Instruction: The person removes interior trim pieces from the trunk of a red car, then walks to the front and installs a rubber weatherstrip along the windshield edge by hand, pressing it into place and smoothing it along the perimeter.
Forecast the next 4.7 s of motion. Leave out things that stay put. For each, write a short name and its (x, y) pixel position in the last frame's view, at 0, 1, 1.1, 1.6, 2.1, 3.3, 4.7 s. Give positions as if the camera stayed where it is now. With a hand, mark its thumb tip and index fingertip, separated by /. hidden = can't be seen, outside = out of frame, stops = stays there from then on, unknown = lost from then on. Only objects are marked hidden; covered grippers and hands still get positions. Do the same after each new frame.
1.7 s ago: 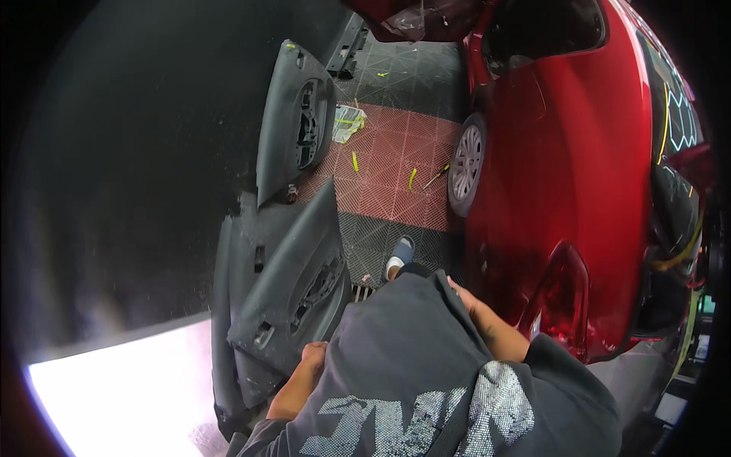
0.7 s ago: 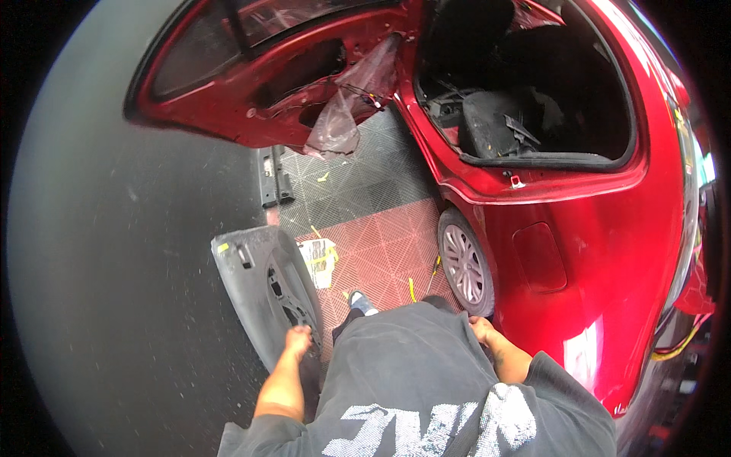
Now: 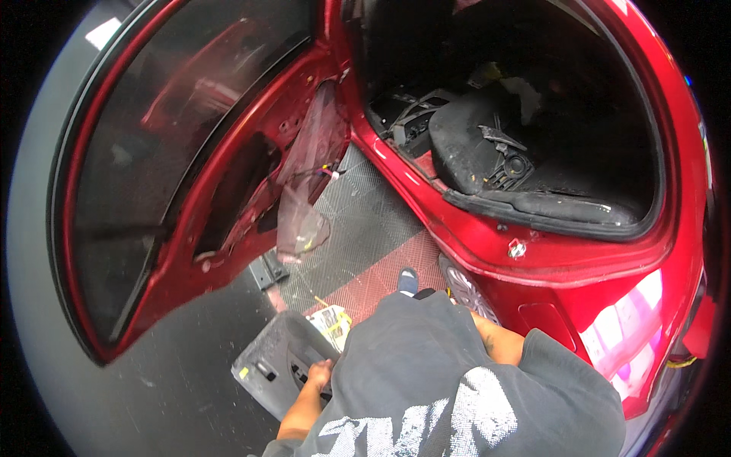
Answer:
curved black cowl trim: (504, 137) (504, 137) (504, 137) (504, 137) (504, 137) (504, 137) (391, 151)
curved black cowl trim with whitish scuffs: (496, 139) (496, 139) (496, 139) (496, 139) (496, 139) (496, 139) (385, 149)
left hand: (330, 355)/(334, 361) (343, 239)/(340, 245) (347, 239)/(344, 245) (345, 235)/(342, 240) (344, 238)/(342, 241) (367, 220)/(366, 227) (395, 151)/(394, 157)

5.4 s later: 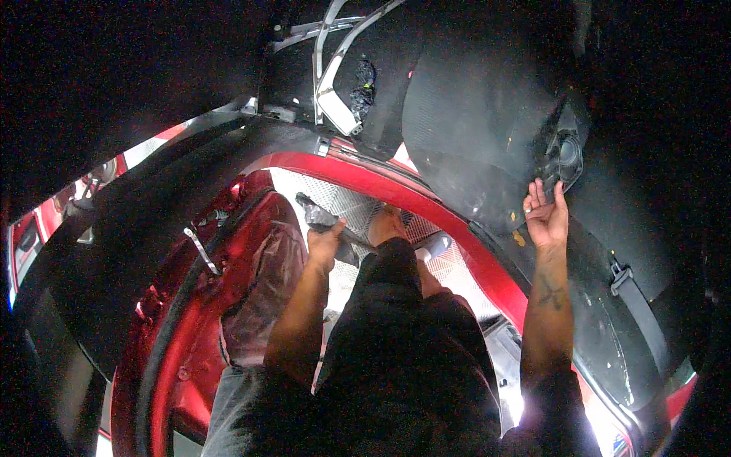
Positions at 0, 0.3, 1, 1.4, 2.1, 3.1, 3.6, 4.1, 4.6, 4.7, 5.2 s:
black fog light bezel: (563, 149) (567, 175) (486, 318) (488, 310) (566, 124) stops
bunch of silver trim pieces: (329, 65) (329, 65) (329, 65) (329, 65) (329, 65) (329, 65) (331, 22) (339, 31) (335, 18) (334, 13) (261, 14)
curved black cowl trim: (337, 228) (343, 239) (363, 266) (360, 266) (413, 184) (524, 124) (518, 122) (522, 127) (511, 114) (504, 102) (507, 111)
curved black cowl trim with whitish scuffs: (321, 217) (329, 227) (351, 262) (347, 256) (403, 170) hidden hidden hidden (554, 111) (542, 97) (555, 129)
left hand: (345, 219)/(337, 221) (351, 231)/(342, 230) (372, 276)/(372, 269) (366, 268)/(366, 266) (437, 175)/(433, 153) (353, 46)/(327, 10) (347, 35)/(320, 18) (341, 78)/(329, 44) (328, 58)/(307, 15) (328, 55)/(309, 12) (255, 77)/(223, 32)
right hand: (558, 184)/(547, 182) (549, 217)/(547, 206) (472, 354)/(479, 333) (482, 341)/(488, 325) (421, 212)/(442, 165) (519, 96)/(529, 99) (519, 98)/(526, 102) (525, 97)/(534, 104) (511, 85)/(530, 86) (503, 76)/(528, 77) (504, 110)/(504, 108)

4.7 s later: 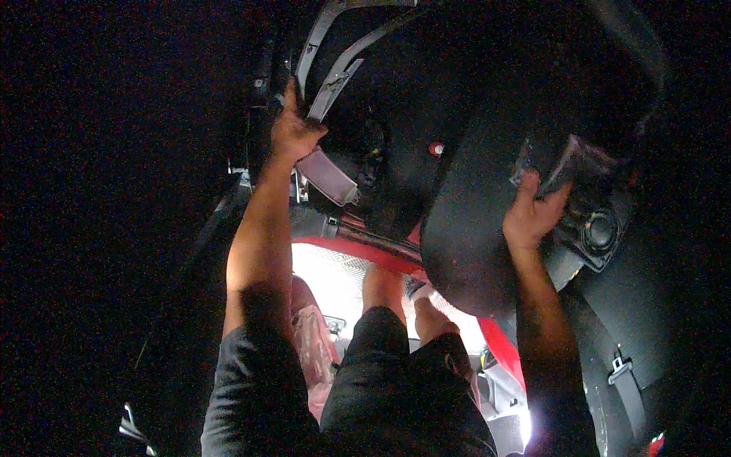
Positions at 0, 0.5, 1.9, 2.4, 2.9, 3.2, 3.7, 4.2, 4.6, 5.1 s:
black fog light bezel: (595, 228) (595, 228) (454, 454) (453, 431) (468, 430) (514, 424) (563, 412) (566, 394) (585, 368) (673, 317)
bunch of silver trim pieces: (318, 85) (227, 102) (219, 281) outside (527, 358) (579, 360) (626, 352) (642, 311) (676, 271) (694, 197)
curved black cowl trim: (527, 159) (539, 212) (472, 421) (468, 407) (489, 405) (524, 406) (568, 399) (562, 391) (581, 365) (675, 309)
curved black cowl trim with whitish scuffs: (571, 162) (587, 236) (513, 430) (467, 420) (500, 419) (515, 418) (553, 412) (553, 406) (576, 378) (673, 317)
left hand: (323, 127)/(290, 77) (245, 185)/(191, 145) (331, 440)/(298, 387) outside outside/(527, 435) (546, 443)/(574, 413) (602, 403)/(611, 392) (634, 355)/(646, 337) (671, 316)/(676, 302) (690, 252)/(691, 240)
right hand: (529, 168)/(558, 157) (526, 233)/(527, 215) (473, 439)/(479, 429) (459, 422)/(460, 414) (482, 414)/(483, 407) (509, 415)/(508, 413) (553, 408)/(551, 407) (556, 398)/(554, 396) (580, 365)/(579, 364) (668, 316)/(666, 315)

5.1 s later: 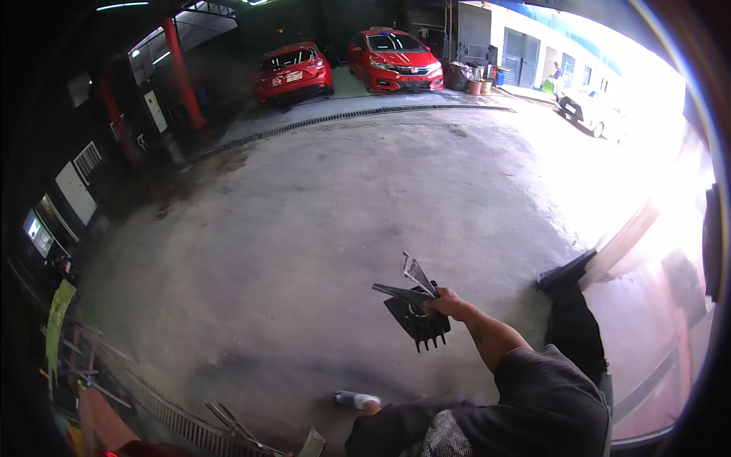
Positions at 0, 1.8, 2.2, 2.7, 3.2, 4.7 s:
black fog light bezel: (418, 321) hidden (109, 360) (95, 426) hidden hidden
bunch of silver trim pieces: (242, 431) (109, 415) (100, 448) hidden hidden hidden
curved black cowl trim: (402, 294) hidden (98, 369) (85, 431) hidden hidden
curved black cowl trim with whitish scuffs: (419, 275) (148, 295) (96, 367) (82, 425) hidden hidden
left hand: (296, 448)/(283, 445) (112, 401)/(118, 418) (103, 431)/(107, 448) unknown
right hand: (428, 320)/(429, 315) (152, 296)/(154, 294) (97, 359)/(96, 358) (83, 423)/(82, 419) unknown

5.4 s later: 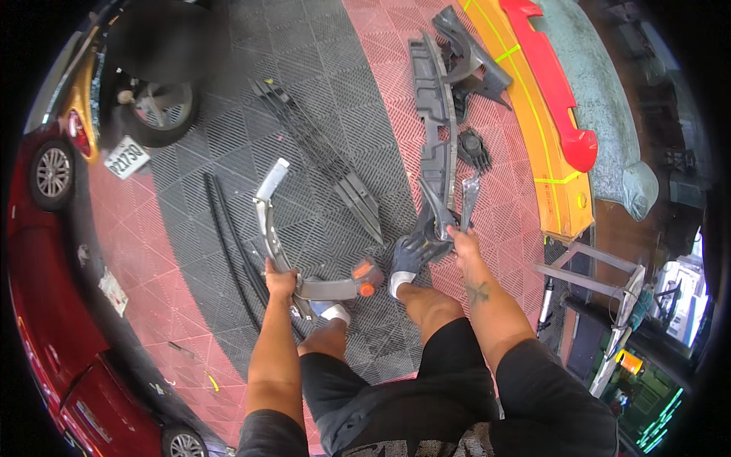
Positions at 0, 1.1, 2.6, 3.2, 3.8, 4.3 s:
black fog light bezel: (426, 239) (468, 183) hidden hidden hidden hidden
bunch of silver trim pieces: (273, 242) (295, 196) hidden hidden hidden hidden
curved black cowl trim: (439, 209) (497, 283) (100, 409) (39, 321) hidden hidden
curved black cowl trim with whitish scuffs: (468, 202) (498, 305) (162, 299) (73, 233) (33, 177) hidden
left hand: (297, 271)/(267, 258) (332, 232)/(308, 221) (105, 418)/(104, 409) (38, 325)/(38, 321) unknown
right hand: (448, 225)/(451, 223) (497, 296)/(498, 298) (166, 321)/(189, 306) (75, 244)/(78, 234) (34, 173)/(36, 175) unknown

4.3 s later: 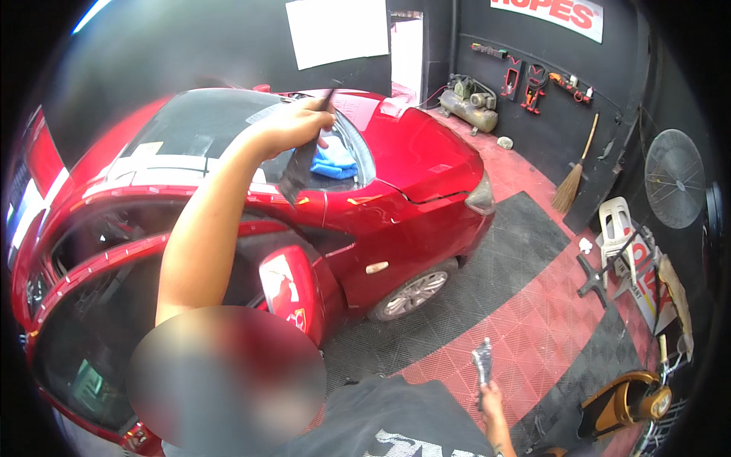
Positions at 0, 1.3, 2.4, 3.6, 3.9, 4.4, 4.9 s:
curved black cowl trim: (303, 157) (341, 143) (345, 150) stops
curved black cowl trim with whitish scuffs: (483, 368) (497, 170) (341, 172) (338, 184) (346, 182) stops
left hand: (331, 121)/(333, 121) (341, 137)/(328, 130) (312, 178)/(313, 171) (317, 180)/(297, 179) (326, 190)/(325, 180) (322, 189)/(322, 183) (323, 185)/(319, 178)
right hand: (484, 384)/(482, 383) (493, 181)/(497, 181) (363, 178)/(349, 167) (375, 175)/(362, 171) (378, 176)/(365, 174) (375, 174)/(366, 175) (373, 174)/(366, 176)

